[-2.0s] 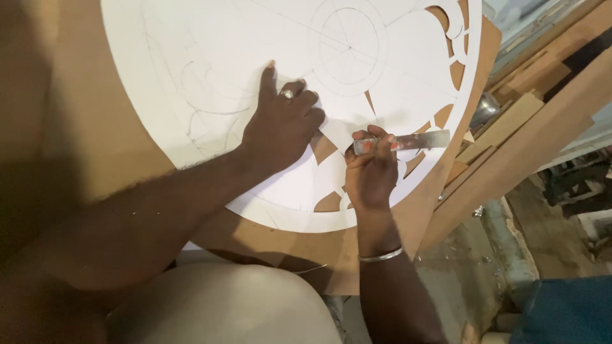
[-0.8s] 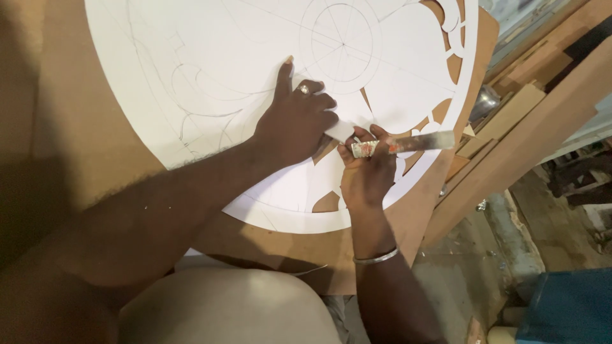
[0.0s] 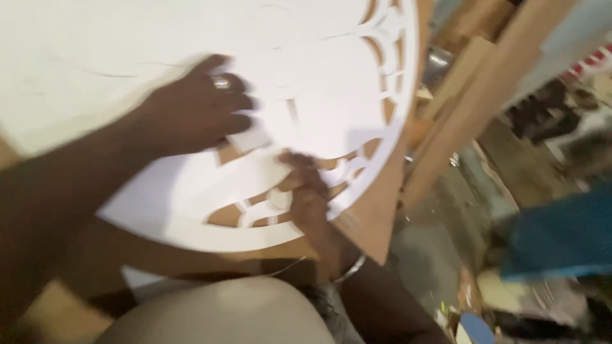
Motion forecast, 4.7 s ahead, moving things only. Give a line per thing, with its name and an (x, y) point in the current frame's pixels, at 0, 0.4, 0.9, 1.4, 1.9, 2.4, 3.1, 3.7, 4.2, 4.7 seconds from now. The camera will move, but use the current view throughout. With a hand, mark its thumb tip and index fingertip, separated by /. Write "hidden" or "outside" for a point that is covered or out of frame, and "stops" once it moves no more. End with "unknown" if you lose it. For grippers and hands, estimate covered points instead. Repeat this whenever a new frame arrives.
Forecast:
flat steel cutting knife with red marks: (323, 203) (282, 232) (269, 243) (231, 268) (278, 233) (319, 147) (282, 80) (278, 78) (265, 71) (263, 64)
large round white paper stencil: (277, 48) (277, 48) (289, 79) (308, 125) (305, 113) (289, 99) stops
heart-shaped white paper cutout: (247, 140) (214, 150) (213, 148) (214, 145) (219, 128) (213, 120) stops
left hand: (221, 137)/(241, 125) (190, 161)/(231, 132) (212, 168)/(223, 129) (203, 170)/(243, 133) (208, 138)/(223, 109) (209, 143)/(219, 101) (214, 142)/(220, 98) stops
right hand: (297, 178)/(287, 165) (255, 200)/(256, 179) (244, 212)/(244, 191) (205, 244)/(205, 218) (234, 222)/(226, 202) (287, 146)/(273, 130) (243, 103)/(245, 105) stops

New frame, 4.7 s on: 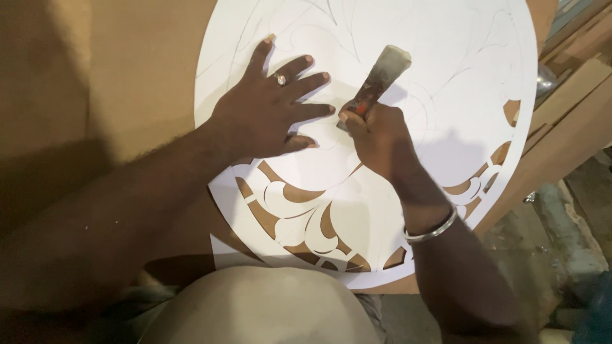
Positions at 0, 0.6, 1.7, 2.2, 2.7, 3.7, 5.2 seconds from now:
flat steel cutting knife with red marks: (375, 87) (381, 90) (391, 97) (399, 106) (401, 106) (377, 92) (363, 86)
right hand: (343, 117)/(346, 117) (346, 117)/(348, 123) (352, 116)/(352, 122) (358, 119)/(353, 125) (360, 119)/(353, 125) (346, 113)/(346, 113) (338, 110)/(342, 112)

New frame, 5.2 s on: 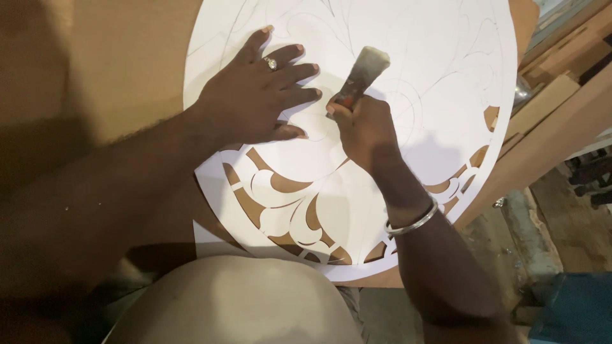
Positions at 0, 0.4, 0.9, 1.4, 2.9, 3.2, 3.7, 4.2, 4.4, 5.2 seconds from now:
flat steel cutting knife with red marks: (356, 84) (360, 83) (371, 88) (378, 99) (390, 158) (397, 164) (450, 225) (483, 254) (488, 252) (430, 182)
large round white paper stencil: (379, 118) (379, 118) (379, 118) (379, 118) (379, 118) (379, 118) (379, 118) (379, 118) (388, 129) (326, 57)
heart-shaped white paper cutout: (305, 117) (305, 117) (305, 117) (305, 117) (319, 104) (288, 158) (191, 255) stops
left hand: (301, 138)/(315, 94) (300, 138)/(316, 94) (299, 137)/(314, 92) (299, 137)/(315, 91) (294, 108)/(307, 95) (279, 136)/(289, 126) (255, 178)/(267, 159) (284, 145)/(302, 104) (286, 137)/(308, 96) (281, 211)/(289, 177)
right hand: (330, 106)/(333, 108) (332, 109)/(336, 110) (335, 111)/(336, 114) (339, 115)/(338, 124) (354, 142)/(349, 138) (363, 147)/(356, 141) (420, 203)/(415, 198) (445, 237)/(449, 228) (459, 231)/(462, 227) (516, 117)/(506, 111)

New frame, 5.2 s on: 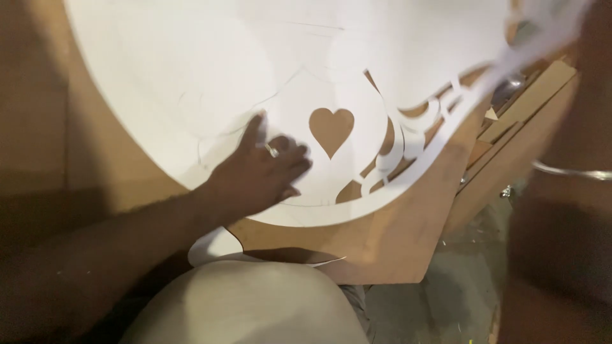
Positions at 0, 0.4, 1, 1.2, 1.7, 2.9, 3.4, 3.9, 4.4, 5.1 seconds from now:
flat steel cutting knife with red marks: (451, 160) (399, 106) (374, 105) (373, 105) (361, 95) (405, 172) (389, 190) (403, 186) (414, 168) (399, 195)
large round white paper stencil: (330, 38) (342, 19) (342, 19) (342, 19) (342, 19) (342, 19) (342, 19) (342, 19) (373, 6) (384, 33)
left hand: (297, 195)/(304, 162) (306, 173)/(305, 123) (306, 171)/(307, 122) (306, 171)/(306, 122) (305, 168)/(305, 119) (310, 167)/(316, 122) (300, 171)/(312, 129) (270, 149)/(281, 101) (279, 146)/(295, 85) (284, 147)/(300, 95)
right hand: (550, 83)/(537, 78) (357, 110)/(349, 109) (331, 109)/(326, 113) (330, 107)/(324, 113) (322, 108)/(322, 116) (371, 154)/(371, 146) (356, 171)/(353, 161) (372, 163)/(371, 151) (384, 147)/(385, 136) (370, 169)/(372, 159)

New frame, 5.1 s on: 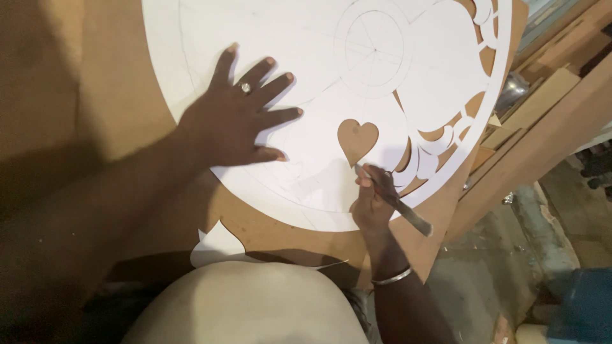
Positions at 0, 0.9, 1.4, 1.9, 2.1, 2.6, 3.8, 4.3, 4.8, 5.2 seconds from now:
flat steel cutting knife with red marks: (394, 202) (390, 163) (391, 157) (389, 134) (387, 120) (383, 105) (380, 72) (376, 79) (375, 92) (372, 101)
large round white paper stencil: (375, 51) (334, 60) (327, 50) stops
left hand: (282, 159)/(296, 109) (296, 151)/(300, 100) (302, 152)/(301, 98) stops
right hand: (364, 178)/(366, 168) (350, 150)/(350, 140) (356, 139)/(356, 130) (349, 124)/(343, 120) (345, 111)/(343, 110) (344, 100)/(336, 105) (341, 86)/(339, 94) (337, 93)/(335, 100) (338, 105)/(336, 112) (335, 114)/(333, 122)

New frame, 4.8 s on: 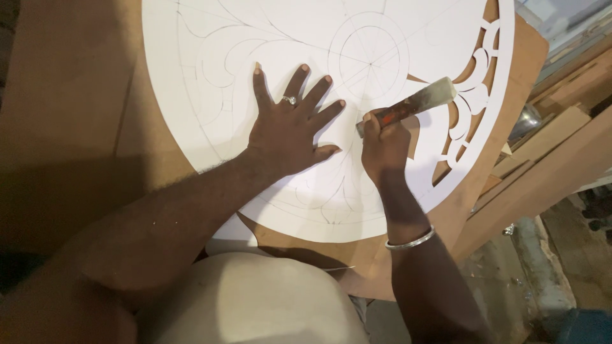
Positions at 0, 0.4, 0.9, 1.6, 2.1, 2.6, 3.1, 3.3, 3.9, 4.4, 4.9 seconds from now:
flat steel cutting knife with red marks: (406, 108) (403, 116) (402, 122) (419, 114) (419, 110) (416, 101) (411, 112) (409, 117) (404, 126) (408, 155) (400, 103)
large round white paper stencil: (370, 63) (370, 63) (370, 63) (370, 63) (370, 63) (370, 63) (370, 63) (370, 63) (370, 63) (383, 93) (385, 91)
left hand: (337, 151)/(341, 102) (337, 152)/(340, 102) (337, 153)/(339, 103) (338, 153)/(340, 104) (338, 153)/(341, 104) (338, 152)/(342, 104) (338, 153)/(342, 103) (339, 153)/(342, 104) (339, 153)/(341, 103) (311, 144)/(342, 104) (305, 138)/(342, 103)
right hand: (371, 116)/(367, 123) (368, 123)/(364, 132) (366, 132)/(363, 138) (380, 109)/(370, 123) (381, 106)/(372, 116) (378, 107)/(372, 118) (373, 120)/(369, 128) (373, 123)/(368, 131) (370, 132)/(365, 138) (365, 155)/(362, 154) (362, 108)/(360, 113)

